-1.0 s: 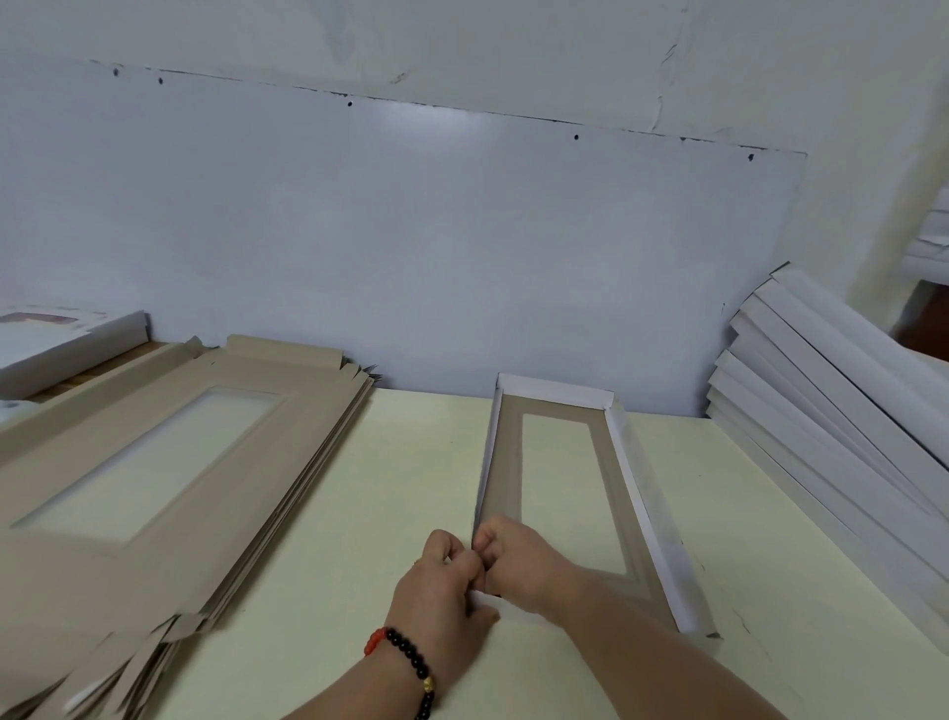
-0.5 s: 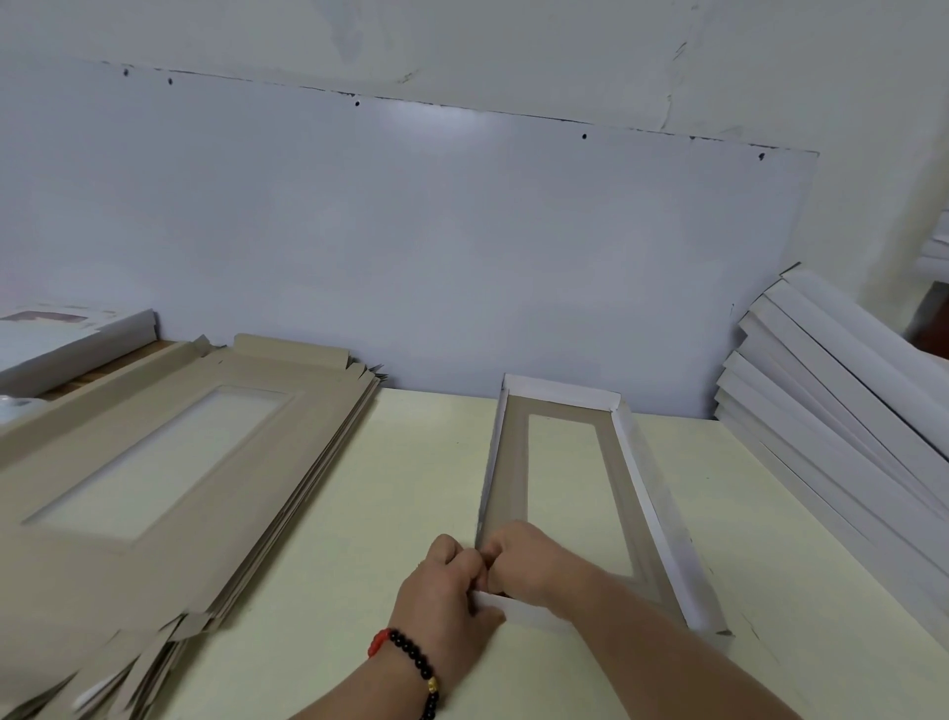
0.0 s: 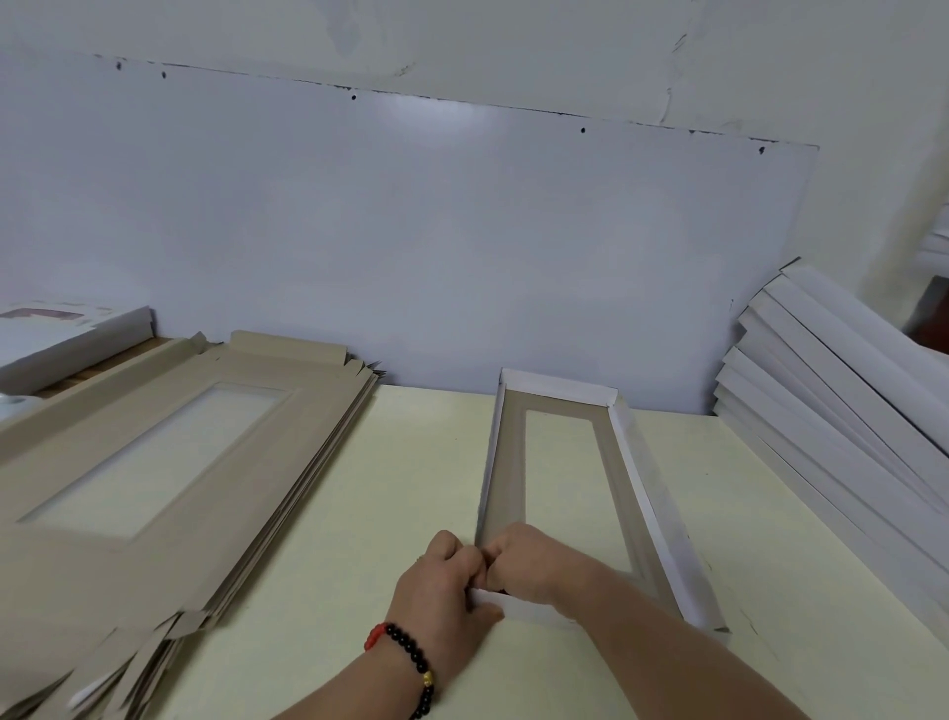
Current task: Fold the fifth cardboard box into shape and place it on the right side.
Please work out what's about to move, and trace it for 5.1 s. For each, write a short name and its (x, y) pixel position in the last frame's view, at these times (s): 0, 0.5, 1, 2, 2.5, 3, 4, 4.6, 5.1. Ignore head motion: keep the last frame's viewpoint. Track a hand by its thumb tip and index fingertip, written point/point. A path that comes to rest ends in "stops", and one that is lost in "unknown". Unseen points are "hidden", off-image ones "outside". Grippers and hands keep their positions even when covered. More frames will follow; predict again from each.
white cardboard box with window: (572, 491) (574, 492) (574, 493) (575, 490) (581, 489) (554, 489) stops
left hand: (496, 602)/(477, 592) (490, 601)/(477, 594) (494, 601)/(480, 592) (505, 602)/(489, 587) (523, 590)/(530, 581) (553, 617)/(578, 605) (582, 644)/(600, 626) (575, 633)/(612, 627) (582, 614)/(617, 603)
right hand: (477, 586)/(490, 585) (491, 579)/(505, 573) (482, 573)/(479, 551) (528, 571)/(512, 586) (707, 596)/(698, 593) (664, 612)/(606, 588) (624, 628)/(613, 628) (636, 629)/(621, 627) (628, 640)/(609, 634)

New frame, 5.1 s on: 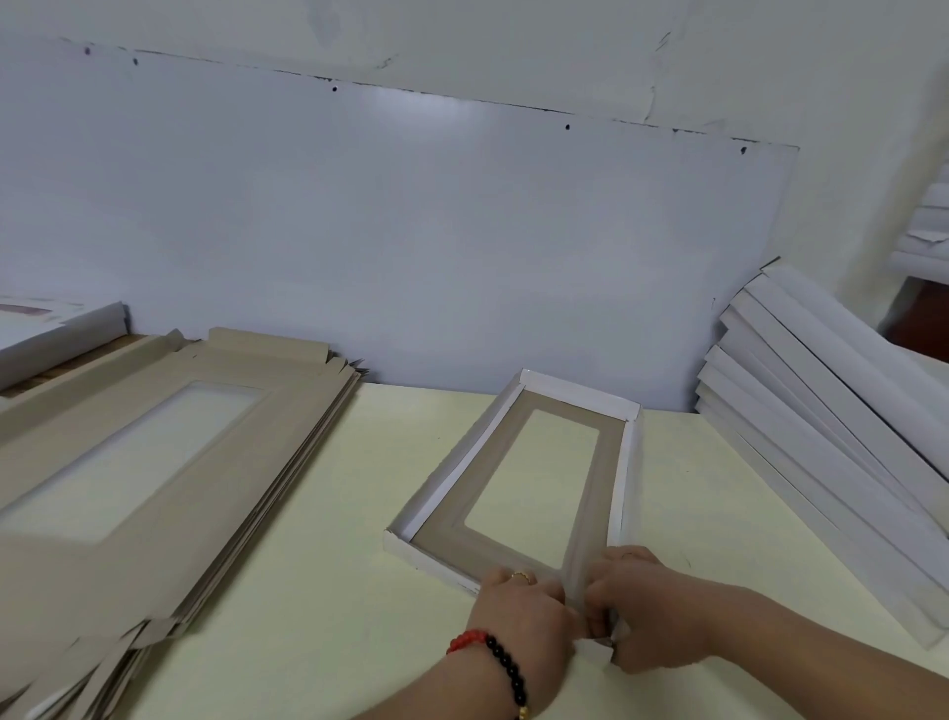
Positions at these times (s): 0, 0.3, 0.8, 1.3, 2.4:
white cardboard box with window: (537, 487) (535, 487) (527, 489) (536, 483) (559, 490)
left hand: (562, 614)/(598, 602) (579, 630)/(596, 612) (584, 644)/(586, 616) (451, 578)/(439, 577) (503, 601)/(517, 623)
right hand: (608, 639)/(589, 633) (607, 633)/(593, 623) (605, 640)/(576, 606) (630, 605)/(616, 592) (671, 619)/(712, 618)

